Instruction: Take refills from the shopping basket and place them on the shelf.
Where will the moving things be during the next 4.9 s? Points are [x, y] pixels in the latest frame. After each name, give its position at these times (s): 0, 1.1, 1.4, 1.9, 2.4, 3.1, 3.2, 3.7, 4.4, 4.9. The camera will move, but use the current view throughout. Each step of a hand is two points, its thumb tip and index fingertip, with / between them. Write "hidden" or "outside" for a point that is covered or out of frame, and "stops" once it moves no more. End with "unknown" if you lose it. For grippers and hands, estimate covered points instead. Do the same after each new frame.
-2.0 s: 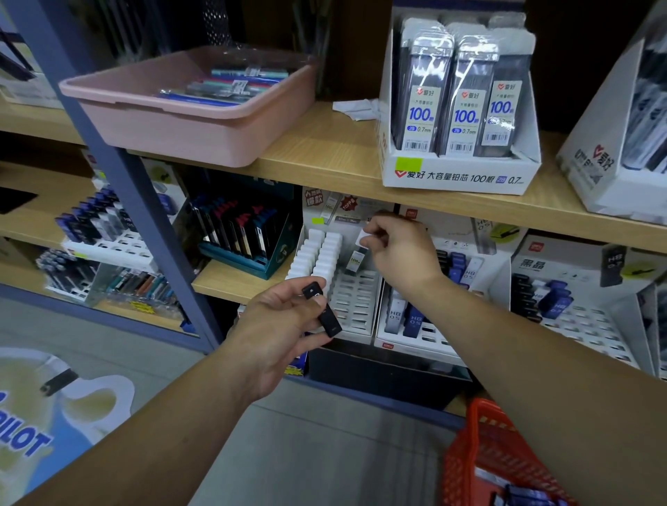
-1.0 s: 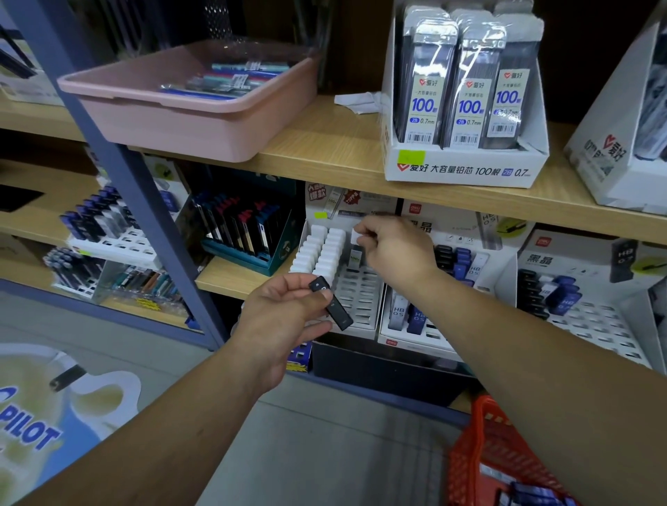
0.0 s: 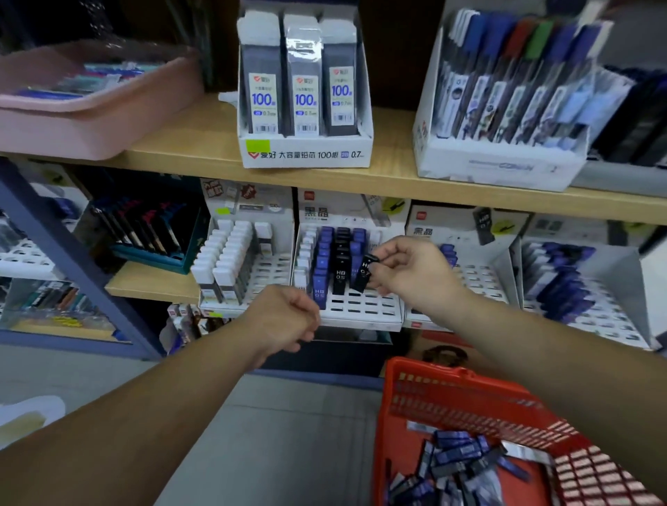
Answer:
black lead refill case: [364, 272] [390, 277] [427, 277] [453, 263] [472, 271] [459, 256] [456, 258] stops
left hand: [316, 317]/[320, 314] [325, 286]/[331, 293] [368, 294]/[376, 293] [421, 307]/[415, 302] [417, 311]/[414, 303] [427, 304]/[413, 298] [428, 303]/[414, 294] [474, 386]/[466, 378] outside/[418, 471] outside/[407, 473]
right hand: [374, 269]/[375, 264] [400, 265]/[398, 257] [443, 268]/[445, 257] [471, 259]/[477, 252] [490, 264]/[492, 257] [478, 256]/[467, 249] [467, 262]/[458, 250] [522, 397]/[539, 412] outside/[504, 482] outside/[495, 503]

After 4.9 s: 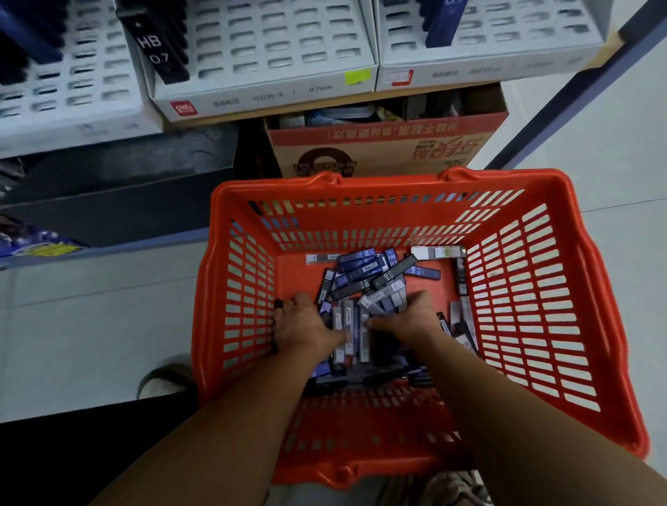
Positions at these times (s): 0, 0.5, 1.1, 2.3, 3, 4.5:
bunch of lead refill cases: hidden [328, 306] [338, 302] [315, 270] outside outside
bunch of lead refill cases: hidden [385, 298] [383, 278] [409, 284] [419, 164] outside
left hand: [352, 331]/[309, 305] [343, 318]/[322, 299] [347, 321]/[336, 306] [340, 290]/[334, 285] outside outside
right hand: [363, 325]/[401, 306] [364, 314]/[391, 305] [368, 295]/[381, 290] [384, 284]/[383, 289] [313, 171]/[272, 164] outside

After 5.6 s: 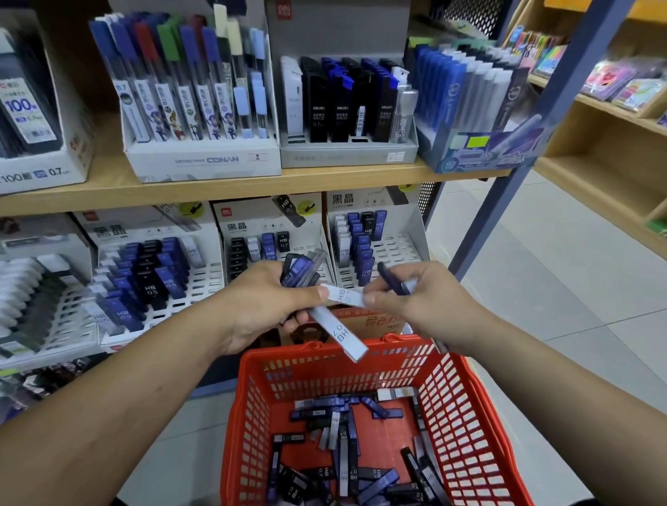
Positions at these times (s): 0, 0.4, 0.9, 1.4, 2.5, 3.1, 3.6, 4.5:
bunch of lead refill cases: [299, 272] [318, 270] [280, 267] [291, 273] [306, 270] [304, 272] [304, 268] [332, 274]
bunch of lead refill cases: [398, 286] [372, 286] [380, 226] [358, 233] [385, 213] [359, 236] [393, 236] [381, 259]
translucent white lead refill case: [338, 333] [353, 335] [326, 283] [322, 261] [360, 248] [350, 261] [350, 263] hidden
translucent white lead refill case: [345, 296] [359, 316] [354, 248] [345, 254] [347, 257] hidden hidden hidden
left hand: [325, 296]/[317, 295] [343, 293]/[333, 296] [303, 295]/[300, 279] [319, 291]/[309, 280] [334, 287]/[326, 281] [333, 274]/[323, 268] [331, 273]/[326, 269] [369, 286]/[360, 286]
right hand: [368, 291]/[367, 293] [347, 301]/[340, 284] [367, 237]/[372, 230] [351, 248]/[355, 243] [366, 231]/[370, 223] [350, 251]/[352, 245] [362, 207]/[366, 228] [394, 222]/[369, 232]

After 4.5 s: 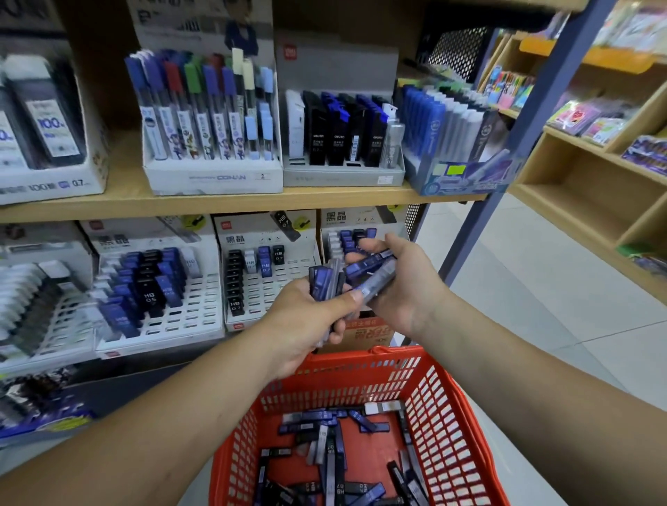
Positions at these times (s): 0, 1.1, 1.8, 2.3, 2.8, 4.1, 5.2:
bunch of lead refill cases: [326, 284] [306, 278] [325, 273] [313, 272] [313, 267] [230, 294] [179, 278]
blue lead refill case: [368, 263] [397, 276] [394, 252] [374, 250] [371, 244] [372, 239] [372, 239]
blue lead refill case: hidden hidden hidden hidden [356, 262] [298, 272] [267, 270]
translucent white lead refill case: [375, 283] [347, 277] [360, 273] [350, 268] [350, 259] [264, 292] [226, 282]
left hand: [360, 296]/[352, 295] [338, 285]/[331, 291] [350, 281]/[349, 284] [339, 277]/[338, 280] [340, 270]/[344, 272] [256, 317]/[256, 309] [210, 274]/[216, 281]
right hand: [383, 238]/[361, 246] [403, 257]/[390, 263] [401, 248]/[409, 236] [388, 241]/[377, 229] [375, 233]/[373, 237] [301, 266]/[303, 255] [276, 272]/[268, 269]

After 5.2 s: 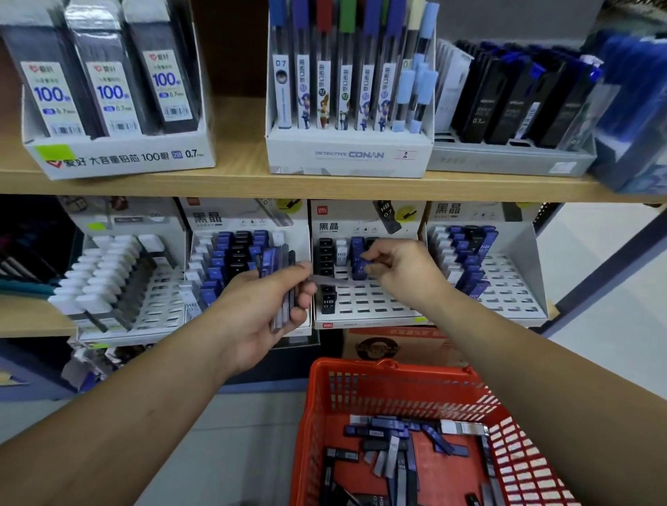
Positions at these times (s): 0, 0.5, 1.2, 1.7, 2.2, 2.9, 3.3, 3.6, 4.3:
bunch of lead refill cases: [277, 269] [279, 262] [381, 291] [423, 288] [415, 282] [427, 297] [426, 298] [411, 303] [393, 280]
translucent white lead refill case: [329, 281] [330, 273] [469, 286] [471, 284] [453, 290] [448, 296] stops
translucent white lead refill case: hidden hidden hidden hidden hidden hidden [449, 292] [459, 273] [448, 279]
left hand: [311, 269]/[314, 276] [313, 256]/[316, 270] [416, 304]/[405, 314] [448, 314]/[443, 307] [455, 295]/[433, 294] [464, 321]/[456, 313] [469, 324]/[458, 322] [443, 332]/[424, 328] [432, 295]/[424, 290]
right hand: [371, 268]/[362, 264] [345, 287]/[340, 281] [493, 258]/[493, 257] [495, 272]/[497, 269] [469, 278]/[465, 273] [460, 259]/[451, 243] [449, 284]/[434, 270] [485, 244]/[471, 244] [469, 263]/[469, 267]

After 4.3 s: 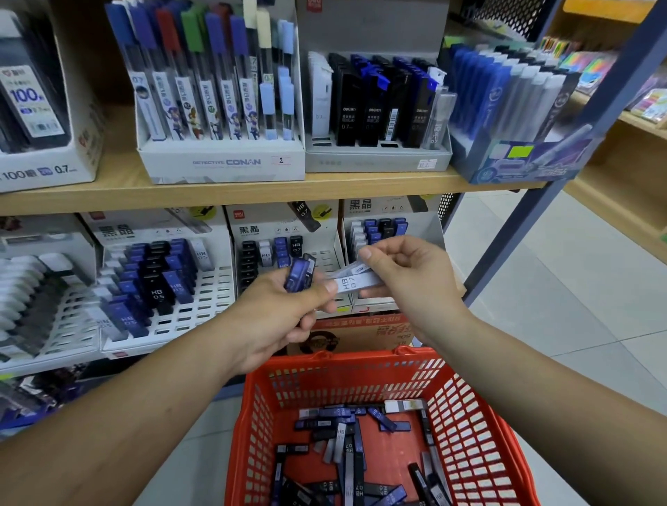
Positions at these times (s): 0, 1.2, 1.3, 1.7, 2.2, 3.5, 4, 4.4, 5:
bunch of lead refill cases: [299, 275] [347, 256] [351, 255] [349, 254] [346, 251] [340, 241] [354, 260] stops
translucent white lead refill case: [349, 270] [445, 296] [446, 299] [443, 255] [433, 228] hidden [418, 228] stops
translucent white lead refill case: [353, 282] [396, 288] [400, 284] [391, 270] [388, 265] [382, 253] [437, 240] [429, 232] [414, 240]
left hand: [333, 286]/[330, 282] [377, 257]/[367, 282] [380, 260]/[371, 284] [371, 260]/[373, 267] [370, 258]/[366, 267] [366, 252]/[368, 258] [379, 265]/[374, 278] [383, 268]/[374, 288] [375, 261]/[374, 265]
right hand: [365, 253]/[368, 257] [443, 274]/[418, 285] [446, 276]/[421, 281] [444, 251]/[454, 245] [439, 227]/[444, 219] [397, 268]/[396, 244] [431, 251]/[430, 229] [432, 225]/[438, 214] [424, 235]/[413, 231]

